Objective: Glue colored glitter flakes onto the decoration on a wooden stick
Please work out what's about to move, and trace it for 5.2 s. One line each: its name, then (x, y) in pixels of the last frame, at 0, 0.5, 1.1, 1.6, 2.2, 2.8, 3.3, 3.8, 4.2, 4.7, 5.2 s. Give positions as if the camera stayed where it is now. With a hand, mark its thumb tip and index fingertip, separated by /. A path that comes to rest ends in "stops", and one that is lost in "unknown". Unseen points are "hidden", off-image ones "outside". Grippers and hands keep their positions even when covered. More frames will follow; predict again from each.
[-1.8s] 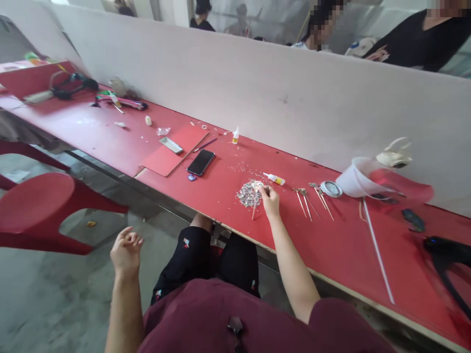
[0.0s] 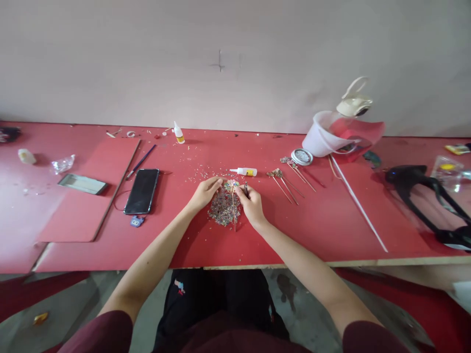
wooden stick with glitter decoration: (233, 198) (228, 199) (223, 195) stops
left hand: (223, 181)/(227, 184) (224, 180)/(222, 190) (219, 177)/(218, 184) (217, 176)/(216, 183) (219, 178)/(216, 186) stops
right hand: (237, 187)/(240, 196) (246, 183)/(237, 190) (241, 192)/(240, 193) (241, 198)/(239, 200) (243, 203)/(241, 203) (243, 203)/(242, 203) (243, 202)/(241, 203) (243, 204)/(242, 205) (242, 206)/(239, 206) stops

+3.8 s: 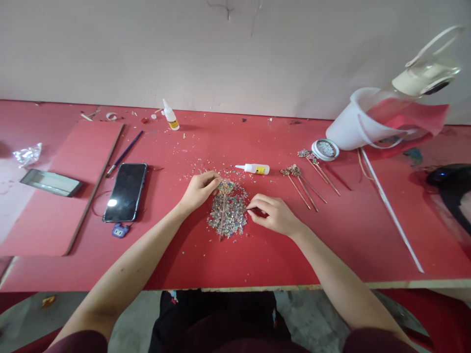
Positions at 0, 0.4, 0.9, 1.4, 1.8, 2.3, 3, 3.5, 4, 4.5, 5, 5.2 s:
right hand: (250, 211)/(248, 212) (249, 214)/(245, 213) (249, 215)/(245, 213) (248, 217)/(243, 216) (247, 219)/(242, 217) (244, 225)/(240, 222) (244, 219)/(241, 216) (244, 217)/(241, 214) stops

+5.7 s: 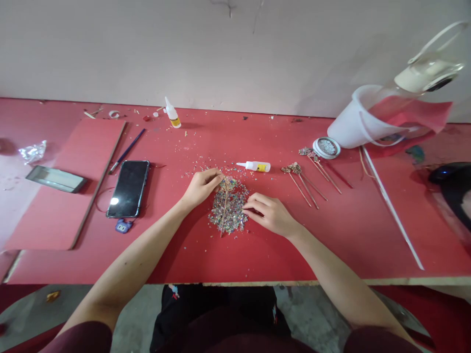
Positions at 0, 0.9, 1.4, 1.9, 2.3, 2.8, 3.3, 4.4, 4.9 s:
wooden stick with glitter decoration: (226, 197) (227, 197) (232, 200) (238, 206) stops
left hand: (224, 176)/(222, 185) (224, 176)/(222, 184) (229, 181)/(227, 187) (232, 186)/(232, 193) stops
right hand: (246, 211)/(244, 210) (246, 211)/(244, 211) (251, 202)/(250, 202) (249, 205)/(246, 203) stops

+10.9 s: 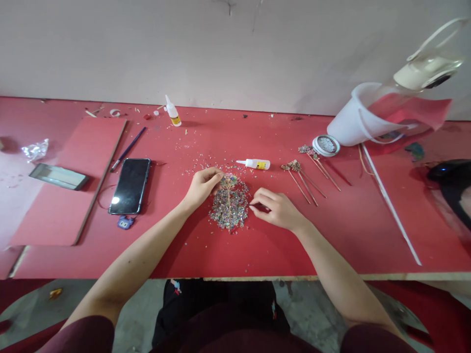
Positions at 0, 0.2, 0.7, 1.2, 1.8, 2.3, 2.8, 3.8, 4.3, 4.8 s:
right hand: (254, 207)/(254, 207) (256, 207)/(256, 208) (259, 205)/(258, 207) (256, 208)/(255, 209) (251, 212)/(247, 211) (247, 215)/(243, 214) (243, 217)/(240, 216) (248, 214)/(244, 212) stops

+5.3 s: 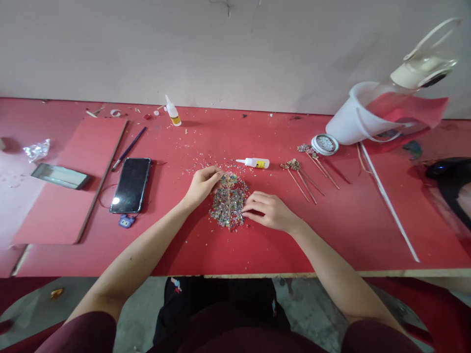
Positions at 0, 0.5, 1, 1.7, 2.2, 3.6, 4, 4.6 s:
right hand: (245, 214)/(243, 213) (244, 214)/(242, 212) (242, 214)/(241, 213) (240, 217)/(237, 214) (243, 214)/(240, 212) (234, 222)/(234, 223) stops

